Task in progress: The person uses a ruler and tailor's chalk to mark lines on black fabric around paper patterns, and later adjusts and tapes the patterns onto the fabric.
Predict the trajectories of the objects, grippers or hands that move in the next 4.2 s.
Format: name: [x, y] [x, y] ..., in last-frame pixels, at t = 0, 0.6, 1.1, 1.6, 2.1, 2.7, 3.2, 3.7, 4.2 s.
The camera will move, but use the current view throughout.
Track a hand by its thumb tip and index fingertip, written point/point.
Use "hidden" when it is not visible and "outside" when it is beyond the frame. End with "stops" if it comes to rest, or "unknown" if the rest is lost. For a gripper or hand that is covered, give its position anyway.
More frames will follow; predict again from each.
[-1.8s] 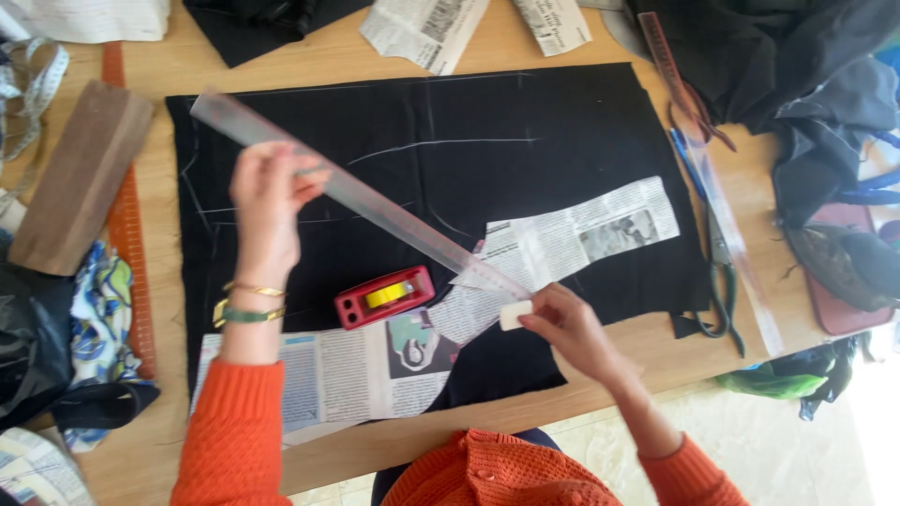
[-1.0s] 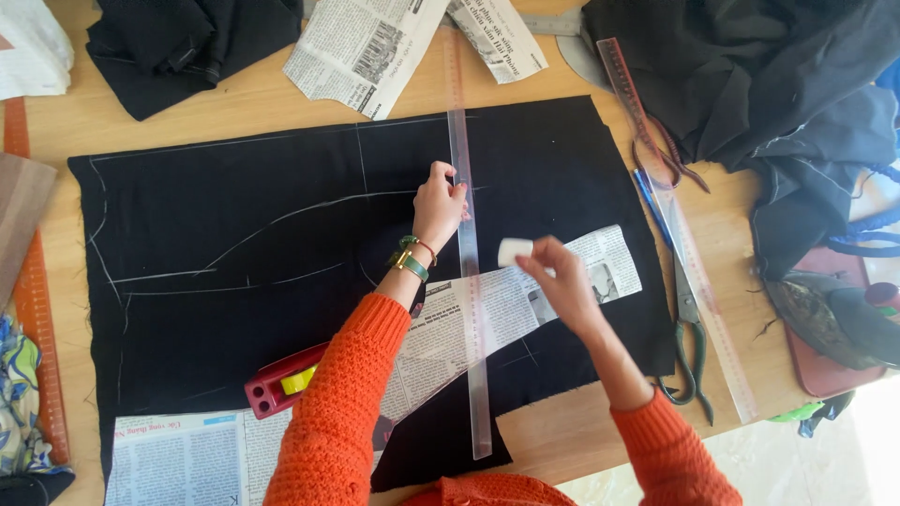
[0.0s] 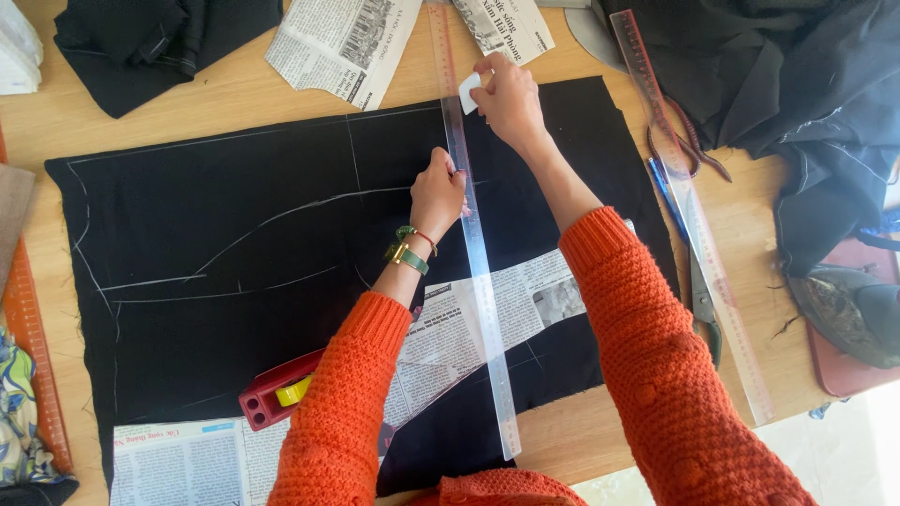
clear plastic ruler: [472, 233] [473, 229] [471, 230] [329, 195] [313, 160] [292, 148] [284, 148] [275, 144] [288, 145]
white tailor's chalk: [470, 93] [467, 103] [521, 263] [486, 332] [389, 170] [380, 148] [385, 129] [369, 114] [108, 136]
left hand: [461, 169]/[453, 175] [458, 166]/[451, 175] [460, 175]/[449, 178] [357, 225]/[357, 226] [157, 208]/[104, 196] [153, 181]/[106, 172] [174, 166]/[108, 172] [180, 161]/[101, 169] [194, 158]/[101, 170]
right hand: [479, 92]/[478, 76] [482, 105]/[476, 89] [530, 274]/[521, 254] [491, 335]/[504, 330] [391, 171]/[404, 169] [382, 147]/[393, 143] [387, 129]/[397, 122] [366, 116]/[379, 110] [114, 131]/[116, 130]

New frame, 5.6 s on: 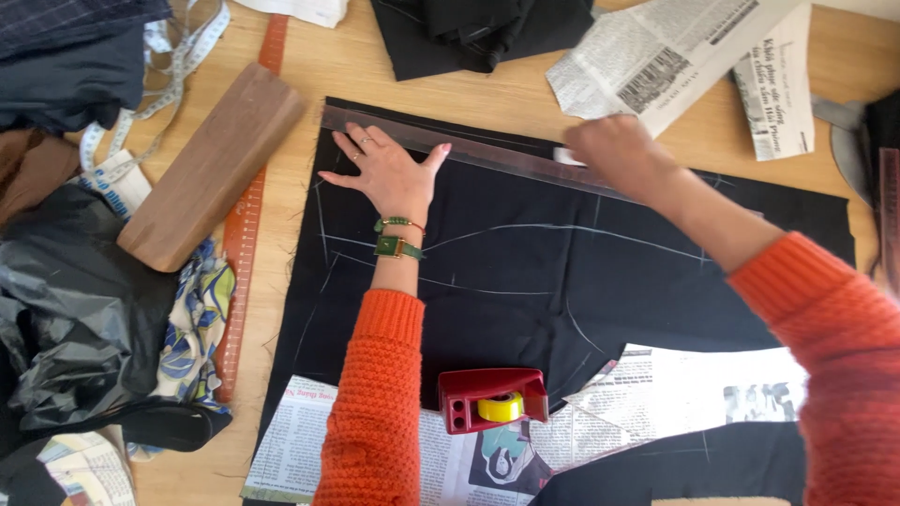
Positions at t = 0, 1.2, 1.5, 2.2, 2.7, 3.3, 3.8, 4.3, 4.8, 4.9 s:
clear plastic ruler: [541, 169] [520, 169] [532, 170] [495, 186] [494, 178] [495, 170] stops
white tailor's chalk: [567, 156] [659, 217] [657, 208] [759, 152] [718, 182] [722, 186] [685, 181] [550, 146] [687, 179] [679, 178]
left hand: [441, 152]/[368, 130] [432, 150]/[360, 137] [432, 146]/[356, 131] [453, 181]/[444, 174] [461, 171]/[453, 159] [461, 158]/[455, 148] [464, 151]/[458, 144] stops
right hand: [576, 152]/[582, 153] [668, 215]/[673, 212] [672, 209]/[669, 213] [766, 155]/[772, 163] [737, 187]/[739, 178] [743, 189]/[739, 182] [702, 184]/[699, 178] [560, 158]/[565, 149] [699, 183]/[704, 179] [692, 184]/[697, 179]

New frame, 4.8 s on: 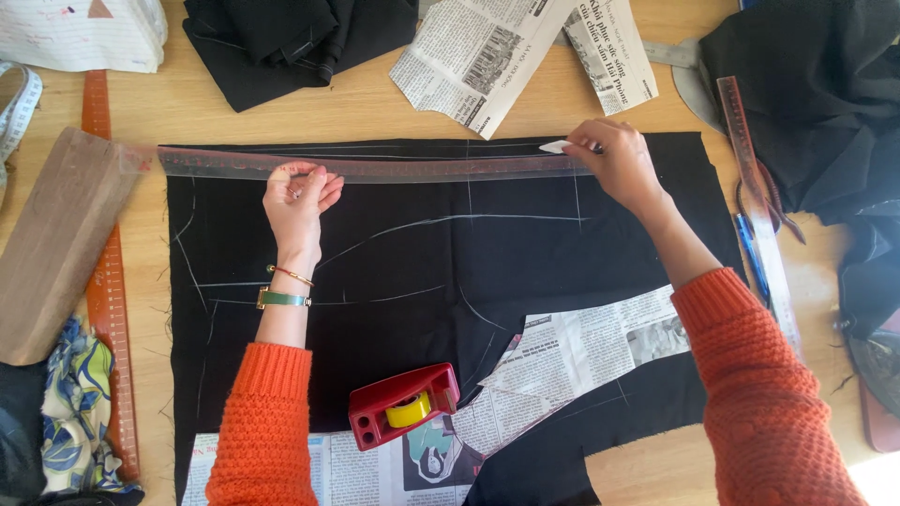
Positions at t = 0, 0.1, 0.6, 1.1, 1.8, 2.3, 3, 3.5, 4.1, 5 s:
clear plastic ruler: [377, 171] [376, 170] [381, 168] [373, 248] [426, 460] [548, 367] [836, 288] stops
white tailor's chalk: [554, 146] [547, 147] [433, 150] [471, 298] outside [629, 505] [809, 351] [825, 359] [841, 367] [841, 367]
small pointed newspaper pattern: [599, 342] [599, 342] [599, 342] [599, 342] [599, 342] [599, 342] [618, 308] [611, 285] [609, 276] [602, 271]
large newspaper pattern: [384, 468] [384, 468] [384, 468] [384, 468] [384, 468] [384, 468] [384, 468] [384, 468] [384, 468] [405, 475]
left hand: [323, 166]/[317, 162] [322, 165]/[316, 161] [324, 160]/[318, 159] [296, 246]/[292, 238] [484, 500]/[476, 468] outside/[542, 493] [617, 383]/[587, 333] [590, 338]/[569, 298] [598, 349]/[574, 307] [616, 373]/[591, 329]
right hand: [565, 148]/[568, 143] [560, 149]/[562, 144] [445, 150]/[445, 145] [475, 301]/[485, 290] outside outside [806, 358]/[814, 360] [819, 357]/[850, 346] [671, 321]/[676, 285] [657, 323]/[659, 287]

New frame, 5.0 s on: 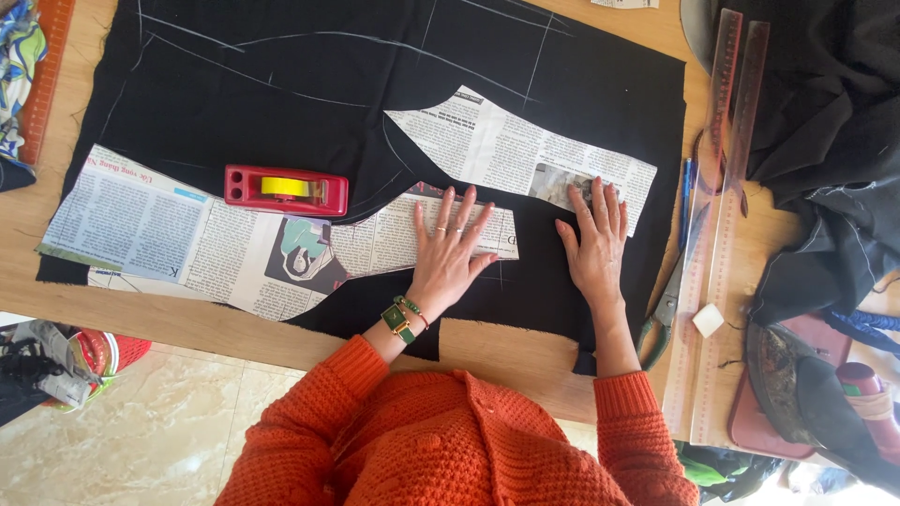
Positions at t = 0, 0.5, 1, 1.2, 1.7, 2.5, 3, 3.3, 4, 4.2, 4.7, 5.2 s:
small pointed newspaper pattern: [523, 153] [523, 154] [522, 154] [522, 154] [521, 159] [518, 168] [550, 144] [533, 165] stops
left hand: [498, 253]/[491, 205] [498, 256]/[491, 225] [490, 292]/[485, 288] [501, 266]/[490, 230] [490, 187]/[476, 145] [470, 140]/[455, 100] [447, 141]/[461, 137] [450, 154]/[460, 149] [490, 159]/[497, 128] [456, 141]/[477, 132] [477, 169]/[480, 139] [494, 166]/[486, 131]
right hand: [555, 221]/[571, 188] [556, 220]/[572, 187] [555, 218]/[569, 187] [555, 219]/[569, 189] [560, 219]/[569, 195] [588, 195]/[604, 168] [635, 197]/[634, 204] [600, 224]/[598, 224] [589, 218]/[598, 203] stops

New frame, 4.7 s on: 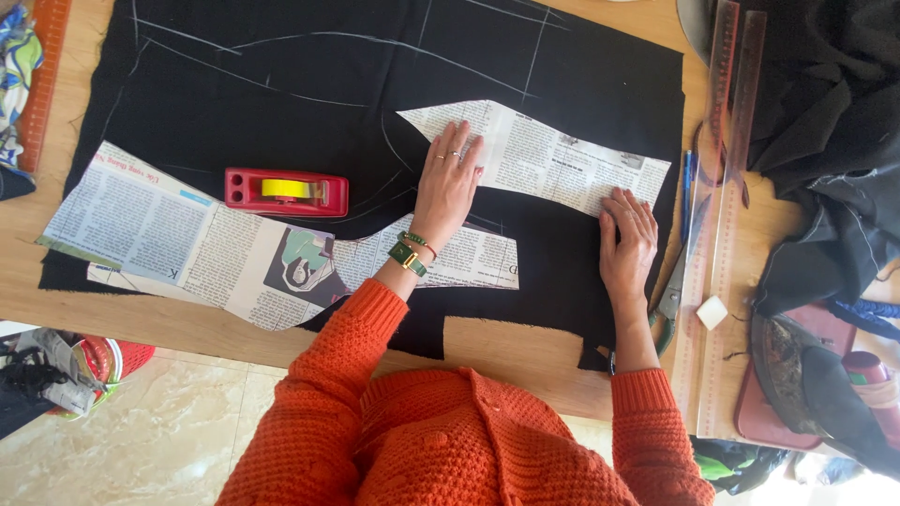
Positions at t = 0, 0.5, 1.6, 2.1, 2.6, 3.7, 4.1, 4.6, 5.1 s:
left hand: [481, 168]/[483, 138] [497, 165]/[489, 130] [503, 167]/[498, 127] [501, 167]/[499, 127] [500, 164]/[494, 124] [499, 166]/[489, 118] [499, 167]/[490, 118] stops
right hand: [599, 211]/[602, 202] [601, 211]/[606, 199] [637, 211]/[648, 210] [633, 212]/[664, 190] [588, 209]/[606, 186] [585, 206]/[603, 183] [587, 206]/[604, 184] [592, 208]/[614, 187] [627, 210]/[663, 195]

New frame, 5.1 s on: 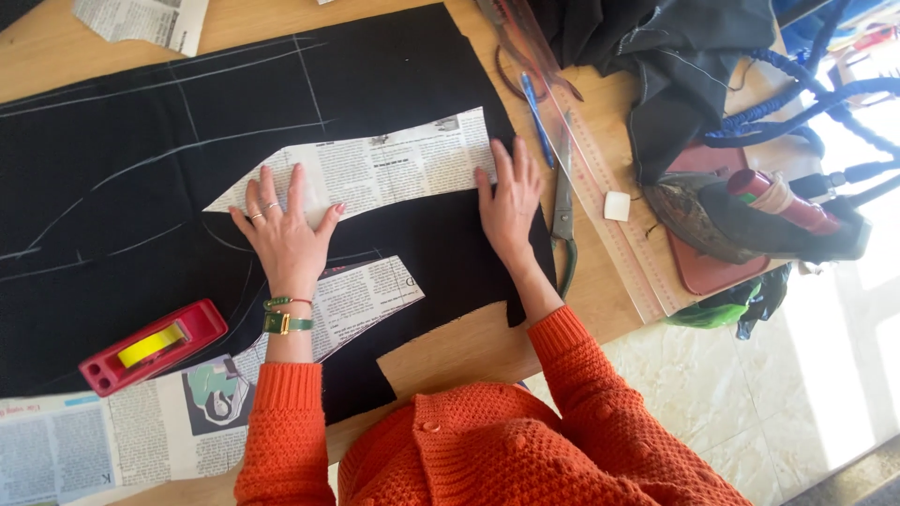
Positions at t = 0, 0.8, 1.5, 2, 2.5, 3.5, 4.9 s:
black fabric with chalk lines: [204, 250] [209, 247] [186, 264] stops
right hand: [473, 172]/[492, 143] [468, 177]/[478, 173] [431, 181]/[419, 157] [418, 183]/[413, 155] stops

